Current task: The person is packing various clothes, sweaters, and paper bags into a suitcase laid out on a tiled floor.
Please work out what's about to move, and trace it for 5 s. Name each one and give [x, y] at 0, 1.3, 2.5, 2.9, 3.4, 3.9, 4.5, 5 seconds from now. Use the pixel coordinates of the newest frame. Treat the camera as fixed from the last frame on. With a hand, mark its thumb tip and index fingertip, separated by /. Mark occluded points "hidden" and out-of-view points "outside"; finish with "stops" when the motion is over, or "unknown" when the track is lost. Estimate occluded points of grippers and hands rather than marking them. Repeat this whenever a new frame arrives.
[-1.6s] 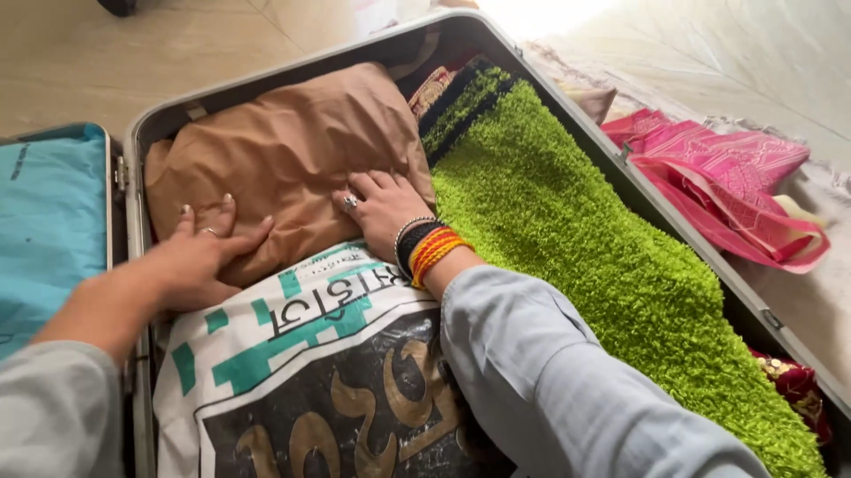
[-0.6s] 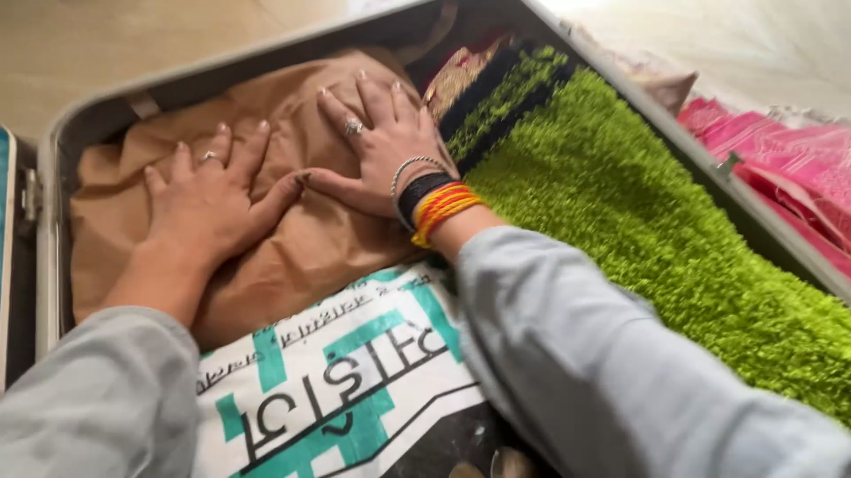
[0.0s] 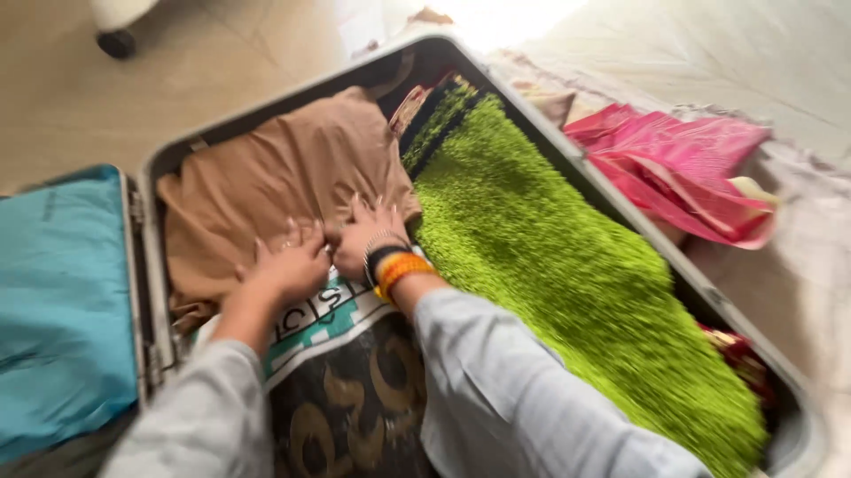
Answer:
left hand: [325, 252]/[318, 220] outside outside outside outside outside outside outside
right hand: [324, 256]/[324, 212] outside outside outside outside outside outside outside

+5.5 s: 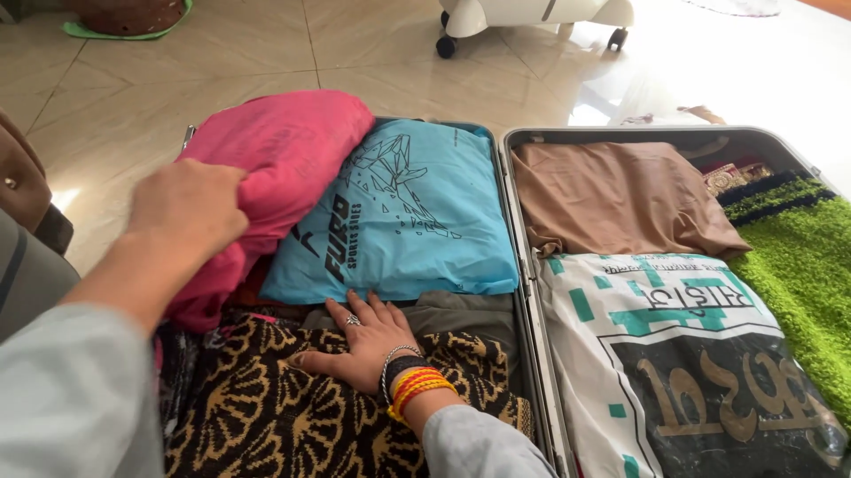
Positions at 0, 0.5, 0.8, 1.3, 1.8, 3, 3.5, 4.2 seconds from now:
pink stuffed cloth bag: [263, 179] [190, 316] [176, 324] [175, 312] outside [810, 408] outside [768, 369]
left hand: [227, 209]/[237, 190] [259, 391]/[247, 355] [273, 362]/[257, 349] [173, 373]/[177, 290] outside outside outside/[650, 438] [658, 449]/[705, 358]
right hand: [298, 363]/[335, 297] [320, 347]/[333, 298] [364, 280]/[356, 287] [310, 367]/[349, 301] [595, 365]/[478, 339] [756, 466]/[695, 435] outside/[842, 413] outside/[803, 401]

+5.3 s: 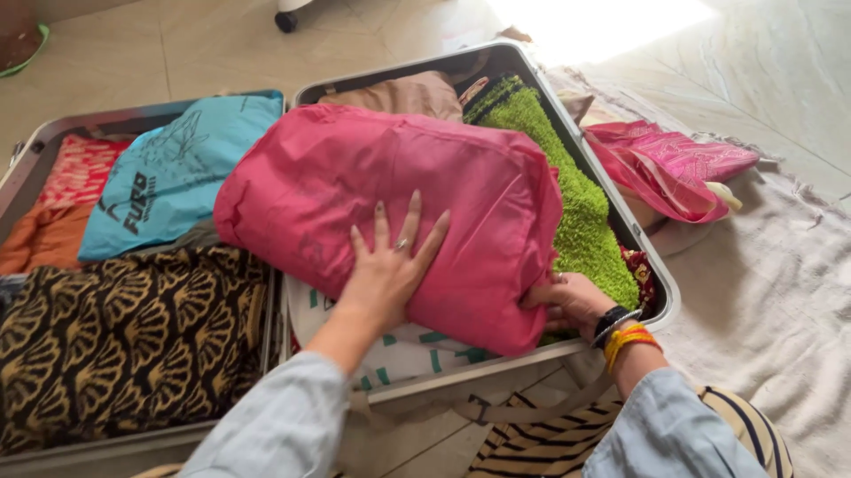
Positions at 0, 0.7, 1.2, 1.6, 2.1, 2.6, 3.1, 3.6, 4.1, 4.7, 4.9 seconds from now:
pink stuffed cloth bag: [396, 219] [417, 187] [414, 189] [405, 182] [399, 183] [419, 197] stops
fuzzy green sweater with black trim: [574, 212] [574, 212] [569, 198] [556, 203] [619, 196] [385, 248] [233, 243] [186, 300] [191, 294] [188, 327] [190, 335]
left hand: [404, 289]/[442, 214] [386, 209]/[405, 206] [475, 268]/[452, 185] [467, 266]/[448, 186] [466, 263]/[447, 180] [382, 211]/[369, 199] [228, 201]/[236, 213] [138, 277]/[180, 294] [197, 340]/[168, 334] [129, 344]/[162, 326] [145, 352]/[177, 345]
right hand: [528, 300]/[525, 293] [508, 313]/[543, 258] [528, 273]/[546, 232] [554, 236]/[558, 217] [668, 115]/[631, 115] [431, 255]/[405, 201] [283, 249]/[256, 183] [208, 412]/[223, 339] [286, 341]/[329, 290] [267, 275]/[254, 285] [271, 264]/[253, 274]

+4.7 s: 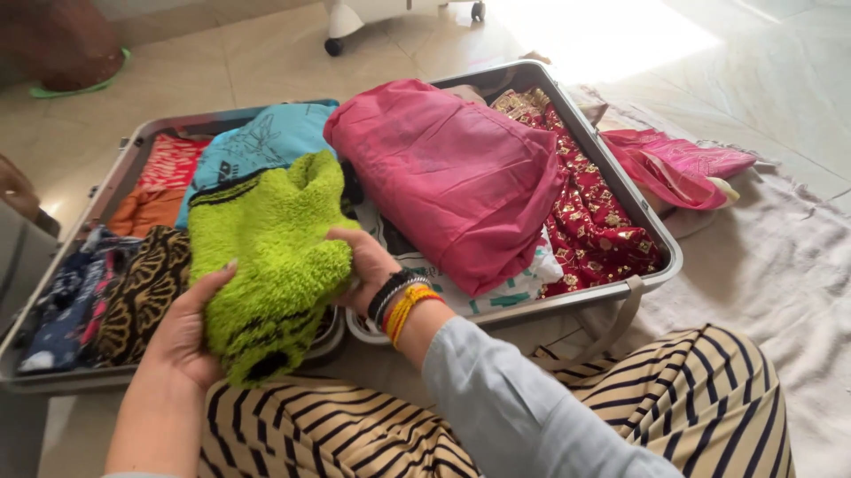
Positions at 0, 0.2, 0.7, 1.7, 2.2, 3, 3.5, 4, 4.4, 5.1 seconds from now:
fuzzy green sweater with black trim: [273, 259] [274, 269] [244, 291] [223, 293] [189, 294] [184, 239] [191, 220] [190, 218] [185, 211] [157, 201]
left hand: [230, 269]/[247, 264] [243, 274]/[259, 277] [201, 282]/[184, 259] [196, 325]/[174, 309] [162, 262]/[165, 248] [153, 219]/[127, 225] [146, 193]/[114, 205] [162, 216]/[129, 213] [153, 219]/[158, 204] [135, 259]/[136, 229]
right hand: [327, 230]/[315, 239] [329, 223]/[313, 232] [282, 236]/[326, 222] [221, 300]/[164, 282] [235, 208]/[199, 207] [168, 135]/[144, 118] [148, 119]/[144, 109] [174, 196]/[179, 173] [177, 206]/[187, 190] [139, 203]/[156, 205]

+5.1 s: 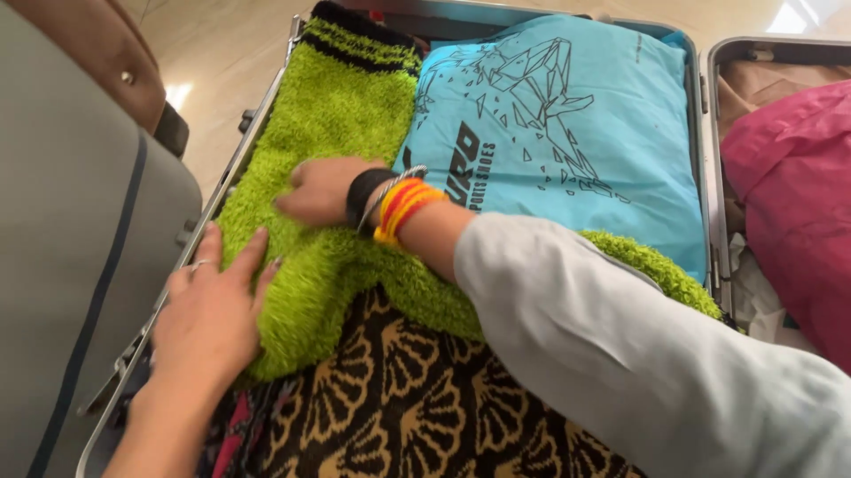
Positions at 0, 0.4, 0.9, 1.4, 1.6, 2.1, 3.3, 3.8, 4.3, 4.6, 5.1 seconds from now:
fuzzy green sweater with black trim: [312, 226] [321, 201] [325, 230] [338, 255] [350, 259] [379, 217] [360, 176] [355, 183] [359, 174] [355, 173] [367, 185]
left hand: [255, 290]/[264, 233] [242, 281]/[265, 227] [422, 323]/[371, 213] [478, 353]/[466, 183] [554, 312]/[495, 218] [454, 114]/[375, 126] [378, 129]/[345, 100] [370, 95]/[329, 47] [383, 75]/[340, 29] [391, 95]/[370, 43] [394, 100]/[358, 60]
right hand: [279, 203]/[297, 193] [274, 254]/[302, 245] [447, 323]/[447, 222] [606, 288]/[548, 221] [588, 265]/[534, 212] [528, 86]/[520, 20] [441, 55]/[447, 46] [388, 108]/[396, 51] [386, 127]/[395, 61] [380, 137]/[411, 40] [390, 129]/[404, 56]

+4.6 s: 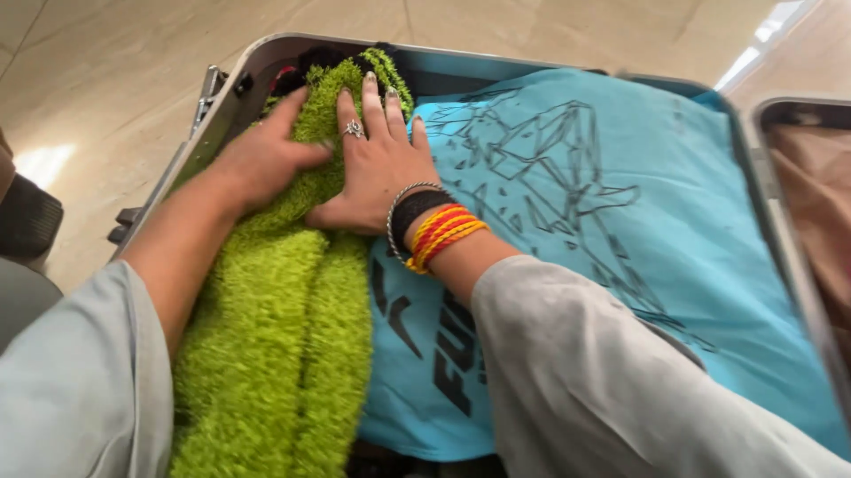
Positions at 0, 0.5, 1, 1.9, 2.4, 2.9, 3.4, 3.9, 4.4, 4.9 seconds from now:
fuzzy green sweater with black trim: [286, 266] [305, 274] [265, 342] [248, 306] [227, 327] stops
left hand: [326, 157]/[295, 87] [331, 161]/[280, 110] [285, 276]/[241, 220] [240, 369]/[233, 301] outside/[165, 417] [202, 459]/[163, 370] outside/[135, 431] outside outside unknown
right hand: [315, 217]/[345, 90] [329, 200]/[339, 106] [280, 271]/[277, 202] [236, 399]/[237, 310] outside/[182, 362] outside/[155, 384] outside/[201, 373] outside outside unknown

